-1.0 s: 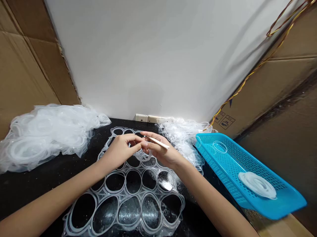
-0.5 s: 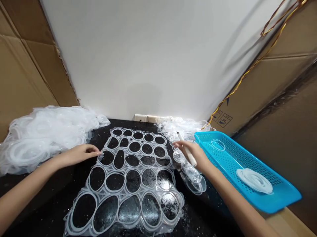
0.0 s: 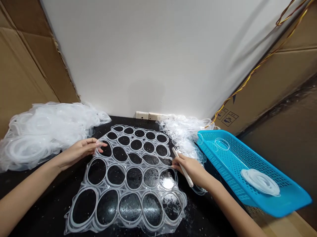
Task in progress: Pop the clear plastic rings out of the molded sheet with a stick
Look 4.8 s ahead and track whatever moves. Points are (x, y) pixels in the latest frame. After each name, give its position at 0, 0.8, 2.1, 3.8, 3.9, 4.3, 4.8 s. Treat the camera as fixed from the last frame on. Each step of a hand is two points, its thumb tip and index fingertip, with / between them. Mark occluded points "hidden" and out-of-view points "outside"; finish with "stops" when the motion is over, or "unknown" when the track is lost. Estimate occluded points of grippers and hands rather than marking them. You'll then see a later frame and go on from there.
clear molded ring sheet: (134, 174) (135, 133) (132, 173) (143, 113) (143, 110) (162, 95) (115, 162)
white stick tool: (183, 169) (200, 136) (193, 175) outside (310, 32) (185, 37) (136, 173)
left hand: (102, 143)/(103, 147) (87, 110)/(87, 113) (123, 149)/(120, 141) (70, 61)/(89, 48) (83, 67)/(101, 53) (156, 94)/(159, 93) unknown
right hand: (173, 164)/(172, 166) (185, 135)/(187, 136) (181, 163)/(172, 162) (258, 27)/(253, 40) (255, 23)/(250, 36) (179, 35)/(178, 35) (112, 180)/(115, 174)

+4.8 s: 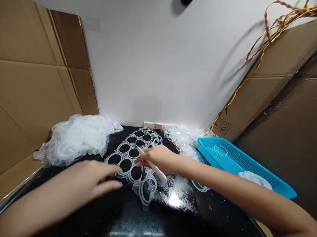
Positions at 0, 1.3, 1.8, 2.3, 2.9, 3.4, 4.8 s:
clear molded ring sheet: (136, 158) (154, 128) (156, 111) (150, 161) (145, 161) (150, 160) (145, 161)
white stick tool: (153, 165) (278, 130) (211, 90) (207, 177) (209, 162) (219, 162) (201, 176)
right hand: (137, 169)/(137, 167) (235, 117)/(234, 120) (197, 85)/(200, 88) (194, 173)/(192, 178) (194, 160)/(188, 168) (201, 155)/(195, 163) (185, 172)/(186, 186)

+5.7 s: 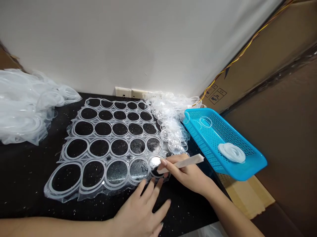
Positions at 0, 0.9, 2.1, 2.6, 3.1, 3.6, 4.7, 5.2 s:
white stick tool: (180, 165) (185, 180) (195, 143) (191, 136) (196, 135) (185, 146) (177, 159) (166, 170)
bunch of clear plastic rings: hidden hidden hidden (175, 154) (176, 147) (165, 154) hidden (156, 162)
left hand: (166, 223)/(170, 199) (165, 226)/(168, 199) (165, 226)/(170, 199) (164, 225)/(169, 199) (147, 178)/(145, 176) (148, 168)/(146, 173) (152, 224)/(153, 195) (154, 234)/(152, 203)
right hand: (161, 162)/(158, 174) (167, 175)/(162, 181) (184, 129)/(176, 119) (185, 128)/(171, 127) (193, 125)/(180, 119) (177, 141)/(162, 131) (160, 159)/(152, 161) (149, 174)/(142, 180)

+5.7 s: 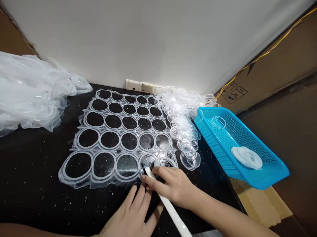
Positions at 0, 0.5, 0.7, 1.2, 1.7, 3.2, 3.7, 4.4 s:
white stick tool: (166, 203) (170, 155) (187, 136) (215, 131) (202, 142) (162, 179) (163, 199) (166, 146)
bunch of clear plastic rings: (163, 163) (159, 164) (168, 153) (187, 144) (177, 143) (141, 164) (143, 165) (149, 166)
left hand: (160, 234)/(160, 204) (157, 234)/(164, 200) (158, 233)/(164, 200) (159, 235)/(163, 200) (136, 222)/(140, 195) (136, 225)/(139, 198) (135, 223)/(138, 198) (135, 222)/(140, 198)
right hand: (151, 184)/(143, 176) (158, 153)/(144, 146) (178, 130)/(166, 126) (199, 123)/(191, 126) (182, 131)/(168, 127) (138, 181)/(130, 182) (132, 190)/(128, 184) (160, 137)/(149, 133)

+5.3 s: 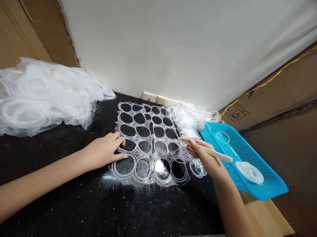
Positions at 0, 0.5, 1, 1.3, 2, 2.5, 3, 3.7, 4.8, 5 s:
clear molded ring sheet: (150, 144) (147, 143) (143, 144) (143, 144) (141, 142) (141, 141) (142, 142) (144, 142) (146, 144) (147, 144)
white stick tool: (207, 151) (197, 148) (195, 152) (191, 151) (155, 170) (151, 180) (140, 187) (153, 149) (187, 147) (190, 146)
bunch of clear plastic rings: (185, 152) (176, 155) (170, 154) (171, 150) (147, 160) (143, 162) (138, 167) (146, 158) (172, 150) (177, 153)
left hand: (129, 151)/(123, 147) (117, 140)/(113, 145) (102, 137)/(105, 136) (110, 150)/(112, 145) (119, 211)/(126, 194) (116, 213)/(126, 195) (118, 212)/(125, 199) (117, 216)/(128, 197) (117, 151)/(113, 149) (117, 150)/(112, 153)
right hand: (189, 139)/(181, 140) (182, 139)/(174, 143) (178, 143)/(170, 144) (176, 144)/(169, 143) (142, 167)/(132, 166) (133, 181)/(126, 179) (130, 180)/(120, 169) (155, 140)/(142, 136) (174, 139)/(165, 137) (177, 139)/(167, 136)

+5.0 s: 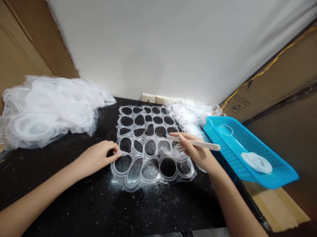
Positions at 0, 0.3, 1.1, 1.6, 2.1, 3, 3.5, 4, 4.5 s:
clear molded ring sheet: (151, 145) (150, 145) (147, 146) (147, 146) (147, 146) (146, 145) (142, 144) stops
white stick tool: (192, 142) (199, 139) (187, 143) (191, 140) (193, 138) (189, 142) (142, 168) (128, 174) (131, 181)
bunch of clear plastic rings: (180, 151) (185, 144) (179, 155) (176, 154) (177, 150) (173, 151) (148, 158) (120, 165) (121, 166)
left hand: (123, 153)/(118, 156) (124, 155)/(119, 159) (103, 173)/(113, 169) (104, 175)/(114, 167) (103, 176)/(113, 171) (98, 178)/(111, 172) (99, 212)/(109, 191) (110, 220)/(110, 193) (109, 218)/(111, 194)
right hand: (179, 137)/(170, 135) (189, 130)/(176, 129) (188, 130)/(171, 145) (174, 139)/(167, 143) (180, 134)/(169, 144) (176, 136)/(165, 149) (123, 172)/(117, 176) (110, 180)/(105, 184) (109, 188)/(105, 188)

